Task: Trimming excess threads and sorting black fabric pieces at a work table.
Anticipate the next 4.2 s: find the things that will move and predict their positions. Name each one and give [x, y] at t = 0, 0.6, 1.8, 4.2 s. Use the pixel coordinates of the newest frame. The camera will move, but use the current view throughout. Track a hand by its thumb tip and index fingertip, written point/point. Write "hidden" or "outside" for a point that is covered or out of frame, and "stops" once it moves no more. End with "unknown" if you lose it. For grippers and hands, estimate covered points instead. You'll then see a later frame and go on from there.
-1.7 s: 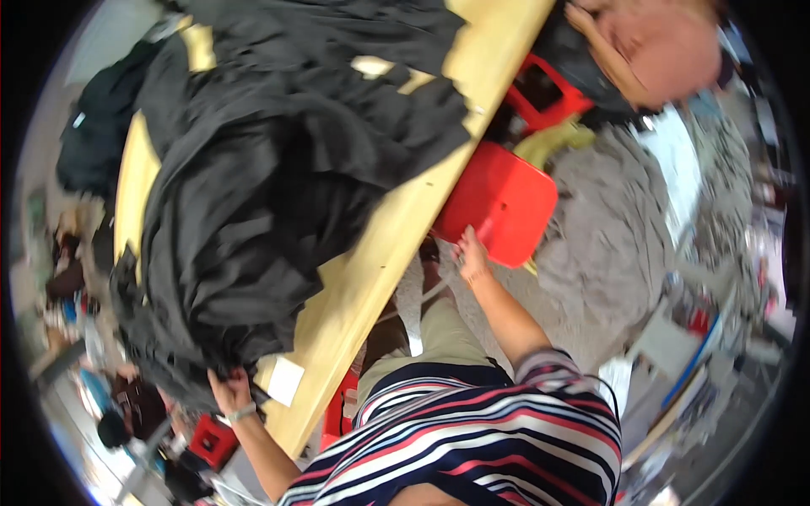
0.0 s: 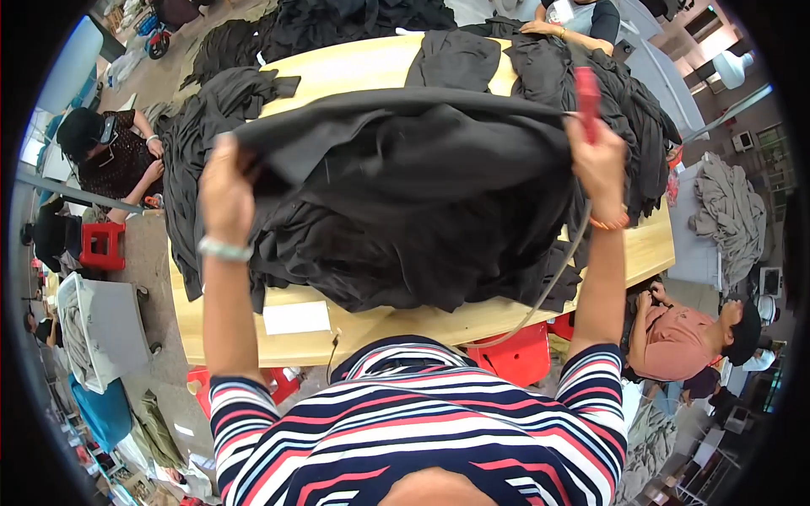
red air blow gun with metal nozzle: [587, 99] [530, 174] [470, 255] [685, 223]
black shirt: [405, 158] [416, 192] [439, 198] [621, 205]
left hand: [243, 152]/[246, 141] [322, 221]/[325, 199] [387, 201]/[387, 195] [420, 235]/[418, 210]
right hand: [572, 122]/[571, 128] [520, 203]/[524, 197] [488, 282]/[495, 265] [678, 231]/[681, 232]

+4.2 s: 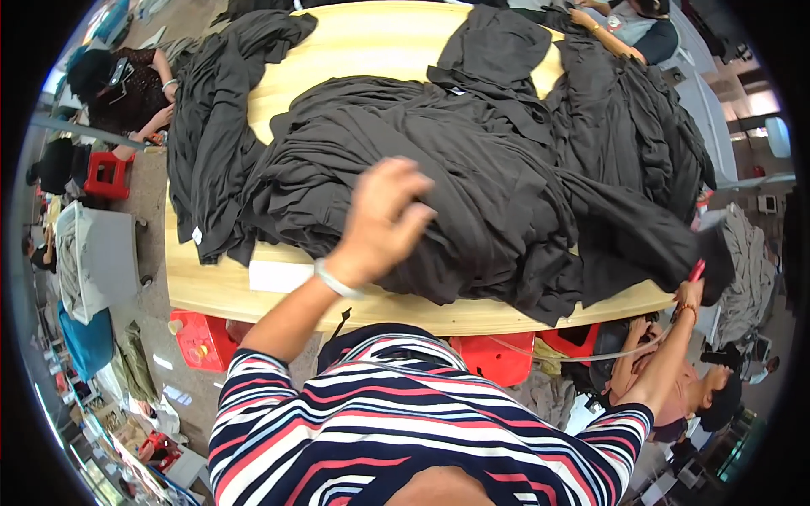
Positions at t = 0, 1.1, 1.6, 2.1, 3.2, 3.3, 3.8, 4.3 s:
red air blow gun with metal nozzle: [697, 269] [656, 172] [596, 229] [414, 113] [576, 250] [577, 262] [548, 332] [536, 330]
black shirt: hidden [379, 167] [368, 189] [365, 215] [459, 209] [466, 205] [470, 204] [459, 196]
left hand: [423, 220]/[426, 193] [272, 190]/[273, 176] [344, 248]/[325, 212] [420, 306]/[420, 296] [411, 210]/[427, 218] [454, 231]/[460, 230] [477, 226]/[476, 231] [463, 250]/[460, 250]
right hand: [689, 276]/[691, 277] [618, 197]/[619, 179] [572, 253]/[586, 265] [405, 154]/[433, 146] [568, 269]/[580, 252] [570, 282]/[583, 258] [550, 361]/[558, 341] [543, 351]/[547, 332]

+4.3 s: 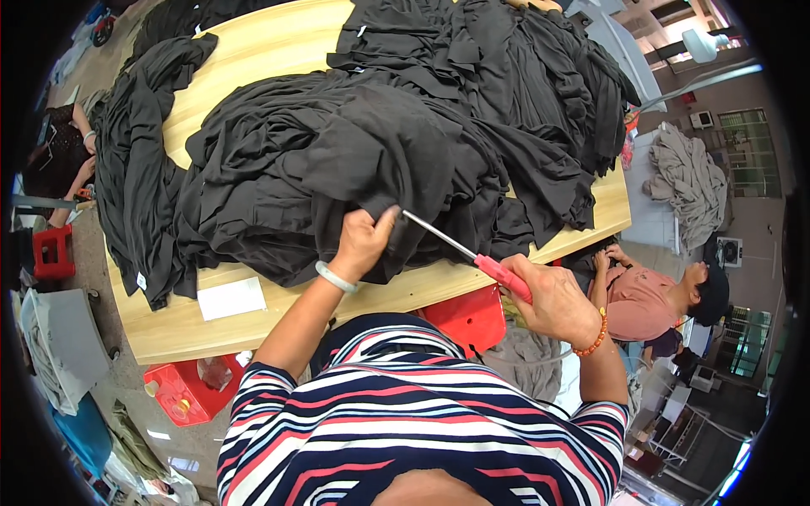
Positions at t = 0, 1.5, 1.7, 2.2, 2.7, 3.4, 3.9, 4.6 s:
red air blow gun with metal nozzle: [496, 271] [443, 266] [456, 253] [405, 280] [407, 272] [410, 260] [406, 231] [379, 279]
black shirt: [380, 158] [349, 178] [349, 177] [429, 200] [556, 167] [547, 178] stops
black shirt: hidden hidden hidden hidden hidden [308, 193] [329, 163] [313, 190]
left hand: [399, 214]/[396, 217] [355, 223]/[357, 214] [305, 206]/[312, 199] [443, 289]/[462, 267] [475, 246]/[484, 217] [302, 218]/[290, 237] [289, 112]/[295, 122] [282, 177]/[291, 173]
right hand: [511, 290]/[508, 269] [474, 279]/[469, 260] [479, 270]/[482, 253] [440, 291]/[424, 271] [607, 178]/[602, 182] [428, 277]/[417, 243] [418, 255]/[413, 221] [391, 301]/[387, 270]

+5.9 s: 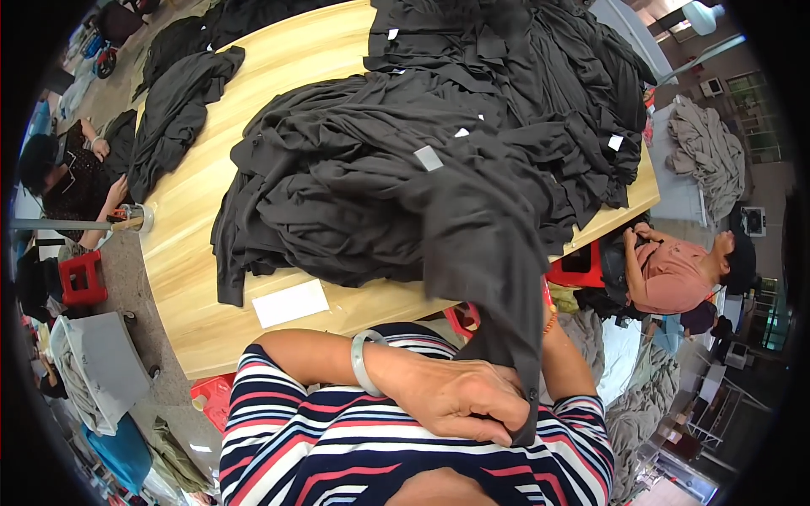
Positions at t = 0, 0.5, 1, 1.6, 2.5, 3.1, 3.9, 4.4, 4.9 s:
red air blow gun with metal nozzle: [545, 293] [611, 258] [587, 220] [560, 183] [571, 127] [613, 175] [595, 167] [492, 173] [545, 160]
black shirt: [481, 240] [560, 193] [562, 183] [546, 185] [546, 185] [547, 202] [521, 194] hidden hidden
black shirt: hidden hidden hidden hidden hidden hidden [386, 135] [369, 173] [360, 190]
left hand: [506, 445]/[493, 431] [445, 208]/[459, 147] [423, 203]/[433, 149] [409, 201]/[421, 151] [416, 206]/[416, 155] [406, 205]/[421, 159] [395, 183]/[367, 134] [275, 188]/[273, 183] [346, 224]/[333, 208]
right hand: [472, 259]/[467, 237] [559, 227]/[566, 206] [586, 192]/[603, 179] [541, 192]/[546, 198] [578, 146]/[587, 144] [607, 188]/[614, 181] [579, 186]/[583, 171] [499, 207]/[494, 179] [536, 186]/[544, 181]

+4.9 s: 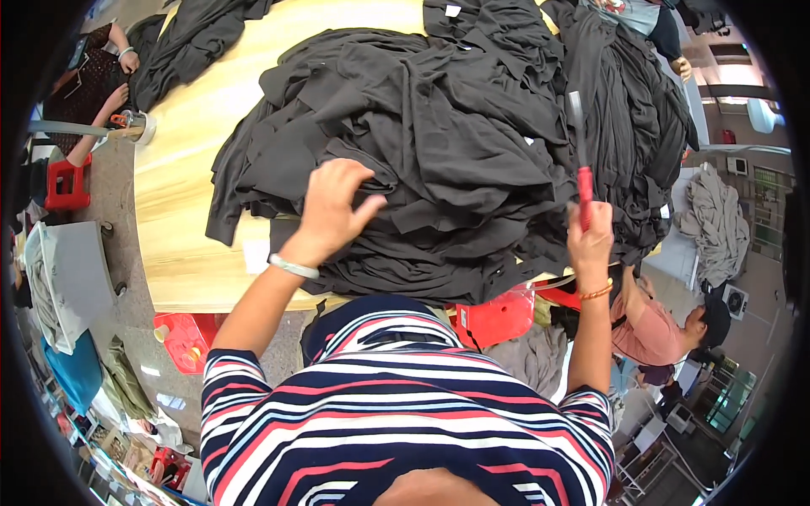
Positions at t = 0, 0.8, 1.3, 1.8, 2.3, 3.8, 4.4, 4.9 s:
red air blow gun with metal nozzle: [585, 187] [475, 265] [426, 292] [419, 287] [454, 266] hidden [652, 234] [448, 282]
black shirt: [399, 158] [388, 187] [377, 192] [366, 192] [364, 162] [649, 250] [594, 231] [622, 227]
black shirt: [405, 272] [405, 272] [405, 272] [405, 272] [405, 272] [405, 272] [405, 272] [365, 264]
left hand: [373, 190]/[365, 169] [368, 226]/[365, 227] [356, 227]/[352, 231] [322, 231]/[313, 231] [335, 181]/[334, 174] [620, 302]/[626, 299] [372, 275]/[364, 251] [304, 276]/[283, 253]
right hand: [569, 209]/[577, 206] [485, 279]/[489, 261] [441, 312]/[446, 300] [441, 303]/[435, 282] [471, 281]/[466, 262] [656, 285]/[662, 276] [637, 233]/[636, 232] [451, 302]/[459, 282]

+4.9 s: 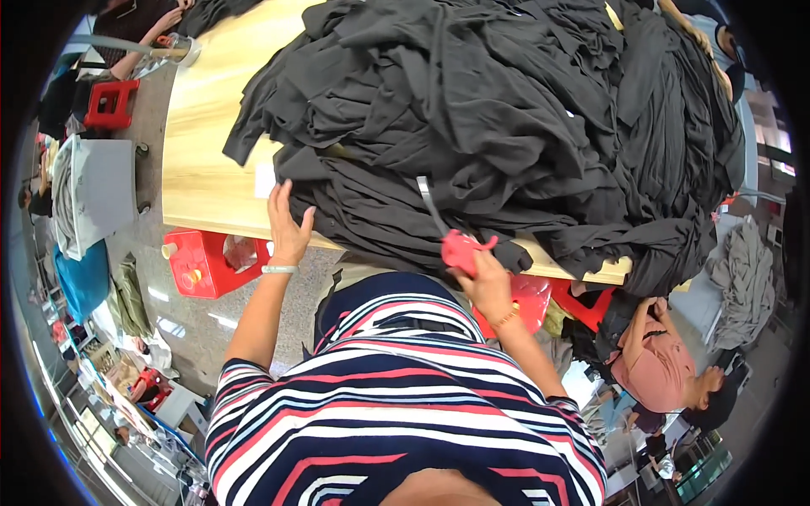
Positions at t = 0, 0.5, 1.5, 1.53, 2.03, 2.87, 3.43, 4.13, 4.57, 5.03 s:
red air blow gun with metal nozzle: [458, 248] [543, 225] [505, 191] [499, 197] [458, 196] [498, 174] [467, 144] hidden hidden [679, 225]
black shirt: [380, 215] [407, 173] [487, 103] [486, 103] [470, 103] [478, 99] [467, 87] [513, 157] [669, 221] [628, 217]
left hand: [311, 210]/[293, 181] [280, 133]/[280, 117] [415, 72]/[416, 73] [413, 65]/[416, 66] [401, 65]/[408, 61] [416, 65]/[416, 53] [396, 61]/[394, 60] [419, 206]/[446, 204] [597, 261]/[619, 265] [522, 190]/[532, 181]
right hand: [457, 270]/[471, 250] [523, 258]/[532, 226] [521, 214]/[533, 208] [515, 221]/[526, 213] [475, 221]/[489, 211] [506, 199]/[513, 181] [481, 169]/[498, 162] [492, 184]/[507, 154] [675, 247]/[687, 233] [669, 231]/[665, 226]

